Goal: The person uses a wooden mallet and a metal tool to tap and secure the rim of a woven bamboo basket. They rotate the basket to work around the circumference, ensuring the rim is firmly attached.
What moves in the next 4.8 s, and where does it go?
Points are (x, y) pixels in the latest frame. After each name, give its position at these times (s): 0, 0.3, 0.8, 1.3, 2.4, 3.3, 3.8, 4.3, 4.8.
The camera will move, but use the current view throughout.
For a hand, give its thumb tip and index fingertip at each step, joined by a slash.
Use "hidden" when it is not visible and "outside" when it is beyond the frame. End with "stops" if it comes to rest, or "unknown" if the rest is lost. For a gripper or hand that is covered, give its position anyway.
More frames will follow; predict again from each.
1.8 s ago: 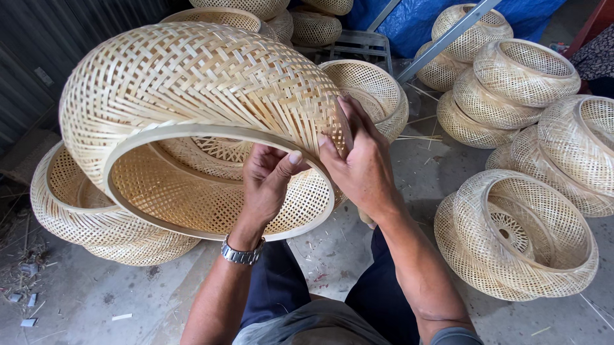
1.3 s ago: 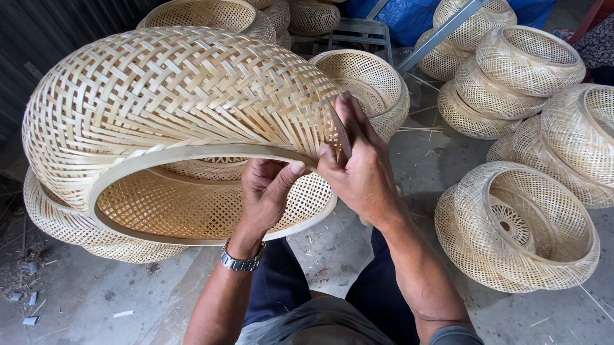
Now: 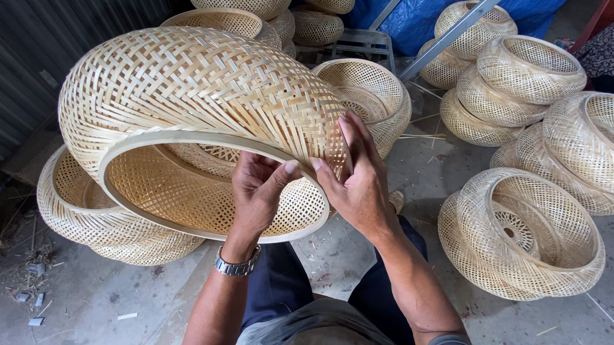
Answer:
round woven bamboo basket: (201, 132) (200, 134) (201, 133) (203, 134) (202, 134) (213, 138) (237, 138) (240, 141) (243, 140)
wooden-handled knife: (353, 171) (353, 172) (354, 171) (355, 173) (368, 163) (356, 163) (356, 159) (355, 161) (366, 163)
left hand: (290, 164)/(280, 145) (291, 165)/(282, 146) (290, 166)/(282, 146) (292, 167)/(284, 149) (268, 157)/(265, 139) (302, 194)/(271, 141) (300, 196)/(291, 149) stops
right hand: (319, 161)/(346, 115) (318, 160)/(346, 115) (319, 157)/(344, 114) (319, 157)/(340, 115) (338, 152)/(344, 111) (319, 197)/(292, 166) (317, 205)/(297, 169) (319, 205)/(294, 170) (319, 200)/(295, 171)

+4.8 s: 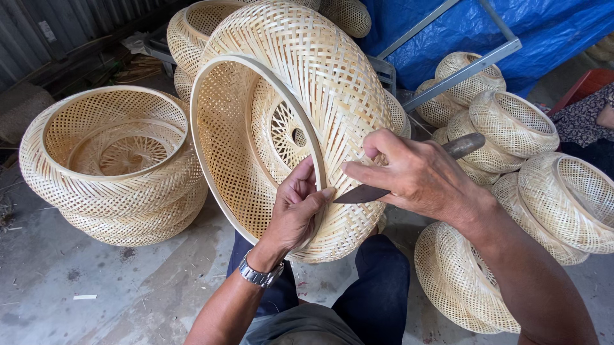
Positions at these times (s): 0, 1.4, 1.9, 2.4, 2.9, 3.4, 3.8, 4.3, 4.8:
wooden-handled knife: (410, 172) (403, 183) (402, 185) (400, 191) (413, 181) (413, 172) (413, 164) (411, 164) (413, 205)
left hand: (331, 193)/(329, 150) (333, 194)/(332, 151) (332, 196)/(331, 152) (327, 192)/(325, 148) (336, 191)/(333, 157) (338, 204)/(337, 160) (337, 208)/(336, 161) (340, 198)/(335, 161) (337, 196)/(331, 160)
right hand: (356, 198)/(344, 167) (361, 195)/(347, 179) (360, 190)/(348, 179) (361, 199)/(332, 176) (374, 176)/(377, 142) (364, 164)/(362, 163) (369, 169)/(372, 170) (365, 174)/(371, 171) (366, 205)/(355, 188)

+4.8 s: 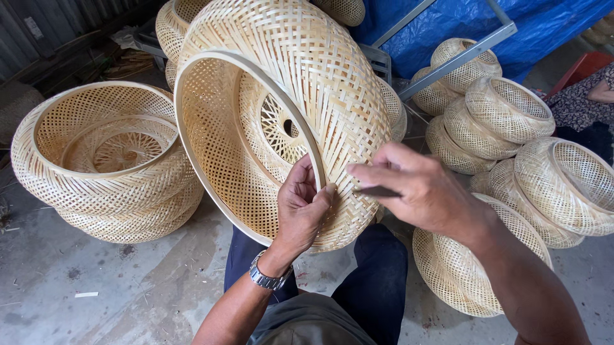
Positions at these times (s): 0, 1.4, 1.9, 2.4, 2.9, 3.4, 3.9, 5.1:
round woven bamboo basket: (281, 123) (279, 120) (280, 117) (295, 121) (291, 107) (291, 111) (291, 119) (293, 119)
wooden-handled knife: (408, 195) (403, 192) (413, 170) (415, 185) (420, 179) (421, 172) hidden (445, 187)
left hand: (331, 187)/(324, 151) (326, 184)/(319, 148) (325, 181)/(322, 157) (261, 99)/(296, 90) (329, 95)/(326, 76) (321, 117)/(316, 100) (323, 130)/(325, 110) (290, 103)/(296, 113)
right hand: (360, 195)/(348, 179) (351, 193)/(338, 172) (372, 175)/(400, 118) (384, 183)/(399, 135) (398, 158)/(411, 126) (375, 165)/(422, 116) (368, 160)/(408, 108) (440, 152)/(443, 117)

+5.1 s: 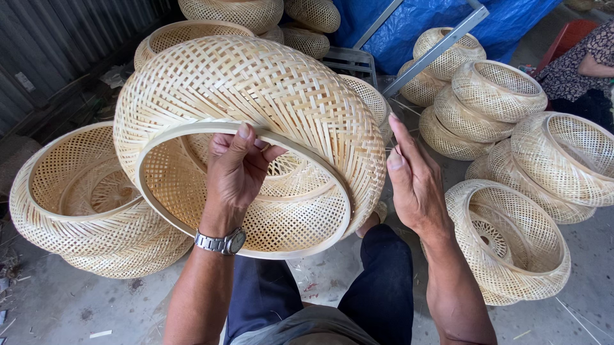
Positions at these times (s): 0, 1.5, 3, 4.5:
round woven bamboo basket: (249, 144) (231, 143) stops
wooden-handled knife: (408, 187) (372, 190) (378, 170) (372, 204)
left hand: (243, 129)/(252, 138) (232, 130)/(241, 136) (229, 134)/(239, 132) (243, 139)/(250, 148)
right hand: (395, 154)/(396, 117) (347, 164)/(351, 175) (350, 154)/(352, 173) (326, 167)/(329, 171)

